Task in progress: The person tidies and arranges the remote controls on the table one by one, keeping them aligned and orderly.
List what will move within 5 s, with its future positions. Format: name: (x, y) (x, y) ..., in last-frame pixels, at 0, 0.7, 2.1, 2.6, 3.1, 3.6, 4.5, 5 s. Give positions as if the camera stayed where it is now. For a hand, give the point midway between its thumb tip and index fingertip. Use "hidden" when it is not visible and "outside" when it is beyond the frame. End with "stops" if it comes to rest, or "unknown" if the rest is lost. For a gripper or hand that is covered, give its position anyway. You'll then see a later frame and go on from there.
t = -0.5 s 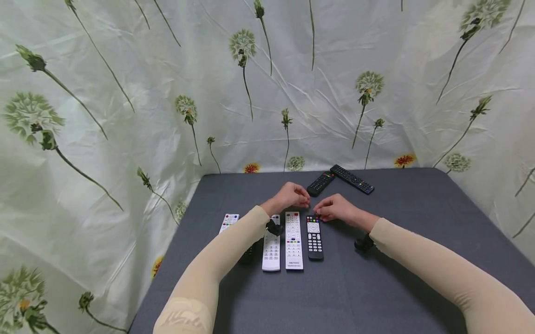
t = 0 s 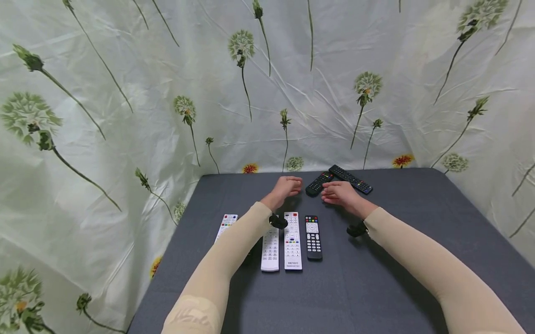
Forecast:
short rounded black remote: (319, 184) (319, 184) (319, 184) (321, 191) (323, 201) (327, 213) (328, 226) (329, 230)
left hand: (299, 180) (308, 184) (312, 186) (313, 189) (311, 188) (317, 192) (321, 205) (321, 210)
right hand: (324, 188) (324, 188) (324, 188) (327, 196) (329, 205) (332, 216) (332, 230) (332, 235)

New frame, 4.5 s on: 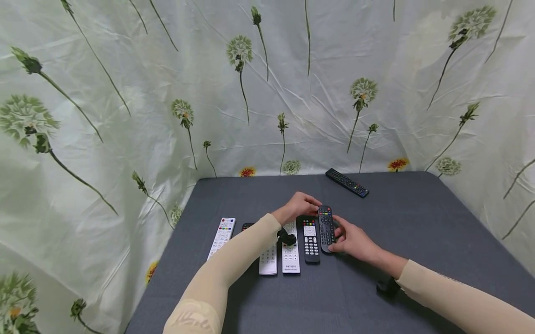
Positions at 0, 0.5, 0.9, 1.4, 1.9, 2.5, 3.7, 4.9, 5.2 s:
left hand: (319, 208) (319, 213) (320, 215) (319, 215) (320, 206) (332, 200) (330, 190) (323, 181) (340, 186)
right hand: (330, 233) (330, 238) (331, 239) (331, 236) (343, 216) (361, 192) (360, 191) (369, 173) (364, 171)

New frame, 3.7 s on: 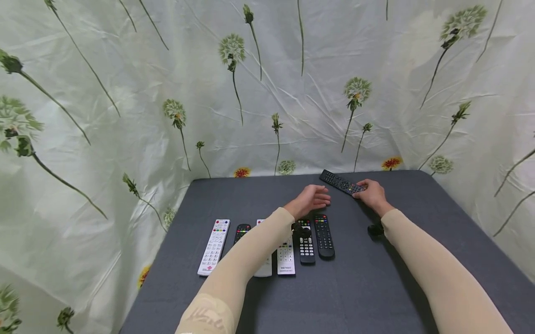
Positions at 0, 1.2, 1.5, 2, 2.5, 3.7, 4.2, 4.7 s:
long black remote: (343, 184) (342, 184) (345, 192) (350, 204) (345, 204) (344, 232) stops
left hand: (325, 189) (318, 181) (335, 186) (346, 195) (339, 199) (333, 206) stops
right hand: (355, 190) (363, 172) (358, 171) (352, 175) (345, 179) (341, 206) (341, 212) (340, 213)

